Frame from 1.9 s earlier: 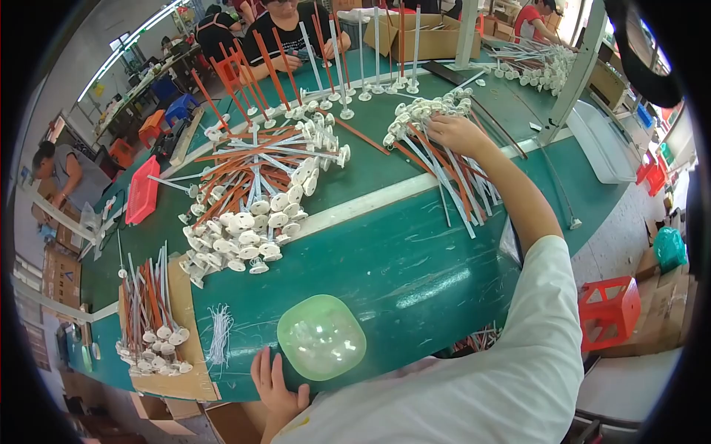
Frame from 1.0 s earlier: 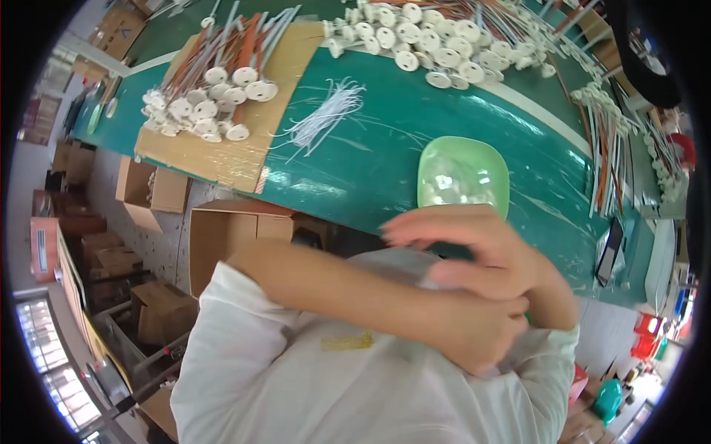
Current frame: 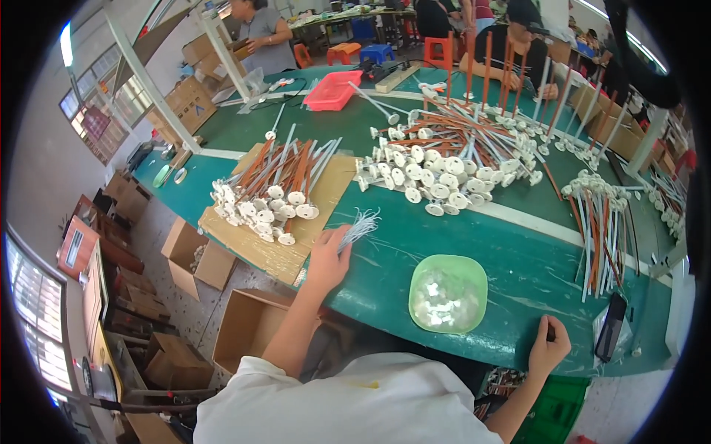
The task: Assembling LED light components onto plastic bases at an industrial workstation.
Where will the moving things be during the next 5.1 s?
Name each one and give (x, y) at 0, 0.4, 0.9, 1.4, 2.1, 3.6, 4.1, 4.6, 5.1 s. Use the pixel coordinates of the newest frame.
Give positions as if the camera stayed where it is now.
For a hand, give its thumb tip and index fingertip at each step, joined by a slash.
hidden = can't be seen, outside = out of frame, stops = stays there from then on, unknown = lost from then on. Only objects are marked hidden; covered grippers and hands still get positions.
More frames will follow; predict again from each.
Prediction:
LED strip with white round base: hidden hidden hidden hidden hidden hidden (478, 188) (475, 244) (465, 260)
left hand: (352, 245)/(352, 227) (348, 240)/(345, 224) (352, 244)/(346, 226) (353, 242)/(347, 225) (351, 245)/(347, 228) (430, 192)/(425, 210) (443, 200)/(434, 215) (462, 271)/(467, 258) (452, 323)/(483, 297)
right hand: (552, 319)/(552, 320) (547, 317)/(550, 317) (544, 316)/(547, 317) (545, 315)/(548, 315) (542, 319)/(546, 320) (501, 198)/(503, 192) (489, 209)/(495, 207) (465, 301)/(479, 300) (459, 316)/(476, 313)

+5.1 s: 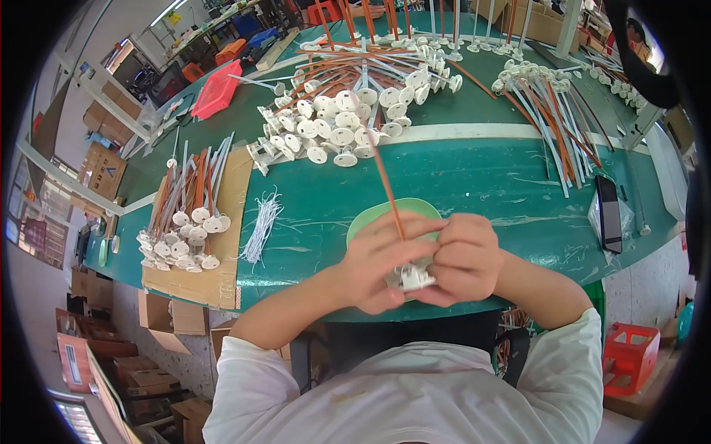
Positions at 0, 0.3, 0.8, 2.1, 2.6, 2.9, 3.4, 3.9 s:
LED strip with white round base: (392, 203) (326, 168) (383, 161) (407, 169) (433, 127) (453, 142) (466, 152) (462, 158)
left hand: (406, 294)/(438, 240) (418, 242)/(415, 213) (420, 247)/(416, 204) (414, 240)/(389, 174) (456, 180)/(453, 157) (460, 178)/(468, 139) (459, 173)/(462, 133) (464, 173)/(467, 140)
right hand: (418, 276)/(439, 264) (418, 237)/(431, 234) (430, 226)/(427, 225) (428, 225)/(432, 223) (469, 167)/(464, 159) (463, 167)/(460, 151) (462, 161)/(466, 160) (465, 156)/(468, 147)

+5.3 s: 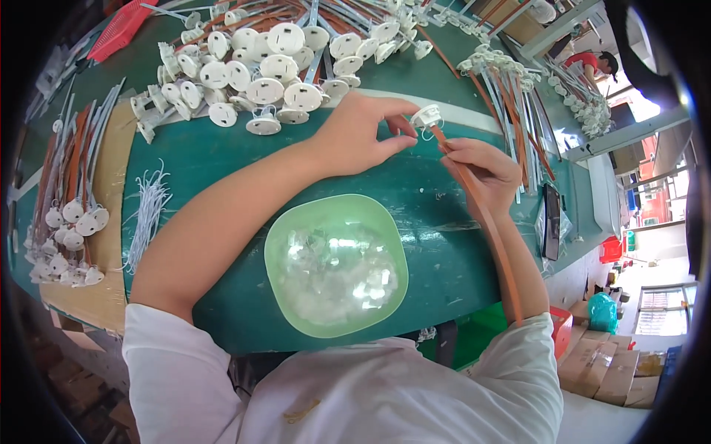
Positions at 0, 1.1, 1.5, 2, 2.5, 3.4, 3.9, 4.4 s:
LED strip with white round base: (475, 200) (520, 131) hidden hidden hidden hidden hidden hidden
LED strip with white round base: hidden hidden hidden hidden hidden outside (537, 90) (521, 115)
left hand: (412, 142)/(427, 113) (417, 140)/(427, 107) (412, 139)/(415, 118) (411, 167)/(400, 161) (413, 166)/(402, 161) (415, 161)/(404, 157) (433, 150)/(438, 115) (422, 154)/(437, 112)
right hand: (448, 163)/(451, 153) (515, 95)/(518, 95) (427, 29)/(433, 22) (365, 87)/(355, 71) (358, 16)/outside (381, 12)/outside (517, 83)/(509, 72) (478, 123)/(473, 109)

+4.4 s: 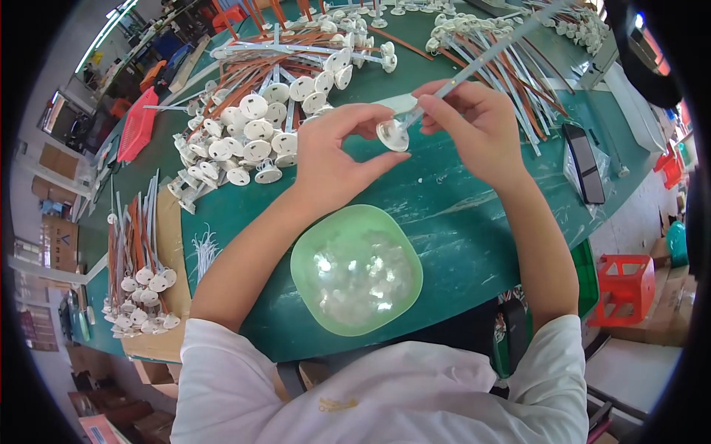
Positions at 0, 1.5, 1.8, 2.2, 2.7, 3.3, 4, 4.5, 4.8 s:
LED strip with white round base: (467, 72) (382, 343) (377, 337) (400, 321) (413, 312) (255, 327) (270, 303) (235, 268) (255, 239)
left hand: (397, 153)/(391, 111) (390, 403)/(398, 369) (384, 401)/(392, 368) (397, 384)/(382, 362) (396, 379)/(381, 356) (335, 381)/(318, 364) (339, 372)/(312, 339) (309, 339)/(278, 309) (305, 285)/(278, 253)
right hand: (427, 103)/(421, 92) (413, 386)/(423, 395) (416, 383)/(420, 394) (419, 370)/(411, 357) (400, 366)/(395, 361) (383, 274)/(374, 263) (381, 253)/(371, 240) (373, 251)/(365, 245) (361, 265)/(357, 251)

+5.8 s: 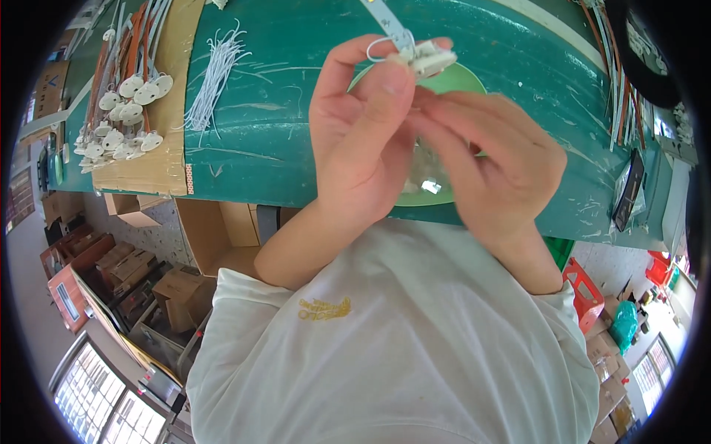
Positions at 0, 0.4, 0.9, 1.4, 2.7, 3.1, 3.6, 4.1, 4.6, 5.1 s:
LED strip with white round base: (394, 28) (378, 27) (378, 37) (349, 79) hidden hidden hidden hidden hidden hidden
left hand: (360, 65)/(399, 30) (313, 64)/(362, 16) (329, 89)/(391, 25) (444, 188)/(450, 76) (102, 127)/(91, 130) (118, 118)/(98, 121) (143, 129)/(122, 119) (202, 148)/(192, 140) (361, 120)/(326, 27) (440, 141)/(463, 66)
right hand: (429, 120)/(427, 108) (433, 142)/(426, 114) (430, 163)/(420, 149) (487, 160)/(502, 154) (571, 96)/(577, 91) unknown

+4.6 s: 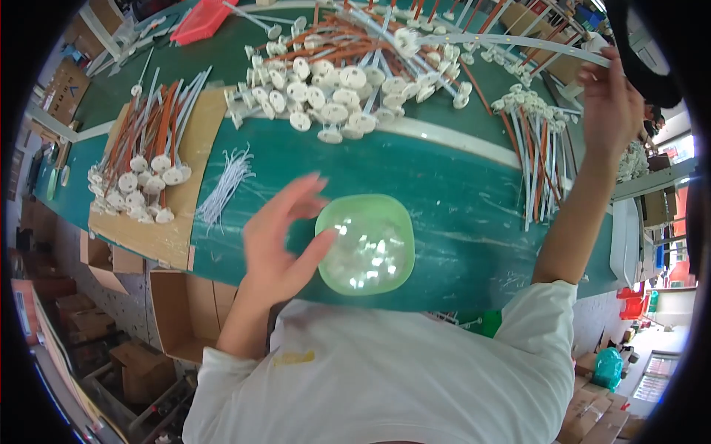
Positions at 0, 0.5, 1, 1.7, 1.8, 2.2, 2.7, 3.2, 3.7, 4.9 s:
LED strip with white round base: (505, 41) (456, 194) (453, 215) (455, 240) (452, 237) (454, 239) (458, 255) (393, 212) (374, 207) (323, 190)
left hand: (328, 231)/(314, 174) (370, 242)/(386, 198) (378, 248)/(393, 234) (384, 277)/(382, 245) (386, 272)/(378, 245) (383, 269)/(373, 244) (395, 284)/(379, 266) (385, 286)/(378, 245) (382, 276)/(394, 228) (347, 256)/(347, 217)

